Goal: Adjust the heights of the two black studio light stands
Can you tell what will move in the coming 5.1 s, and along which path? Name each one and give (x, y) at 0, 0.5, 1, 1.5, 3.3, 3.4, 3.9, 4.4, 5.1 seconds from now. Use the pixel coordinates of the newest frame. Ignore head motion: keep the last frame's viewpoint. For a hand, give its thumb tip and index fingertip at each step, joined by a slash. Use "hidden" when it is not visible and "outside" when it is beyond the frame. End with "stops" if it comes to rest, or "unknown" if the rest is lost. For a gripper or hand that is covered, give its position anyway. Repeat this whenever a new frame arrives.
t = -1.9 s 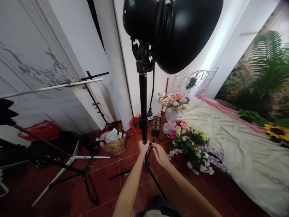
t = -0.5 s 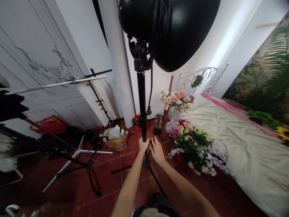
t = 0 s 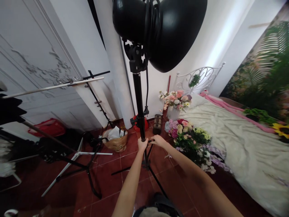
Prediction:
black light stand with dome reflector lamp: (139, 96) (138, 96) (139, 97) (139, 98) (147, 139) (147, 139) hidden hidden hidden
left hand: (148, 139)/(146, 140) (148, 139)/(146, 140) (148, 139)/(146, 141) (147, 140)/(146, 141) outside outside unknown
right hand: (150, 143)/(151, 142) (149, 138)/(151, 144) (151, 142)/(150, 142) (152, 143)/(150, 141) outside unknown

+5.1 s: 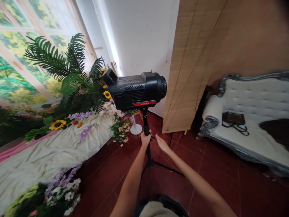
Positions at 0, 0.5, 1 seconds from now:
right hand: (155, 136)/(154, 141) (148, 138)/(151, 131) (142, 129)/(143, 127)

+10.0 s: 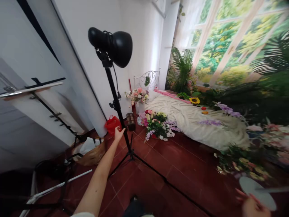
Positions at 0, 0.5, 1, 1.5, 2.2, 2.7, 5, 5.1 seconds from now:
black light stand with dome reflector lamp: (116, 101) (115, 97) (115, 92) (113, 90) (111, 91) (113, 91) (114, 100) (115, 101)
left hand: (125, 128)/(121, 127) (125, 121)/(125, 125) stops

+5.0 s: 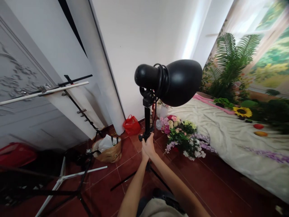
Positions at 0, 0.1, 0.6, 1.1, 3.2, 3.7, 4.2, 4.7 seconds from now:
black light stand with dome reflector lamp: (147, 121) (147, 122) (147, 126) (147, 127) (148, 124) (149, 125) (148, 125) (138, 118)

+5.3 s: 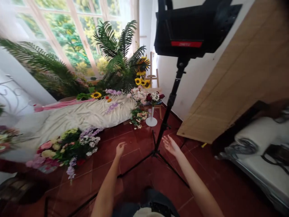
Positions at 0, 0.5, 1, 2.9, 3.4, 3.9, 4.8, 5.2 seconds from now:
black light stand with red-labelled ZHEYU LED light: (171, 101) (170, 96) (171, 96) (169, 105) (169, 106) stops
left hand: (126, 142)/(126, 143) (174, 117)/(171, 116) (172, 116)/(170, 118) unknown
right hand: (168, 136)/(164, 137) (172, 124)/(173, 126) (170, 122)/(172, 124) (164, 111)/(167, 110) (164, 113)/(166, 111) (165, 116)/(170, 111) (174, 127)/(171, 123) (175, 123)/(172, 123)

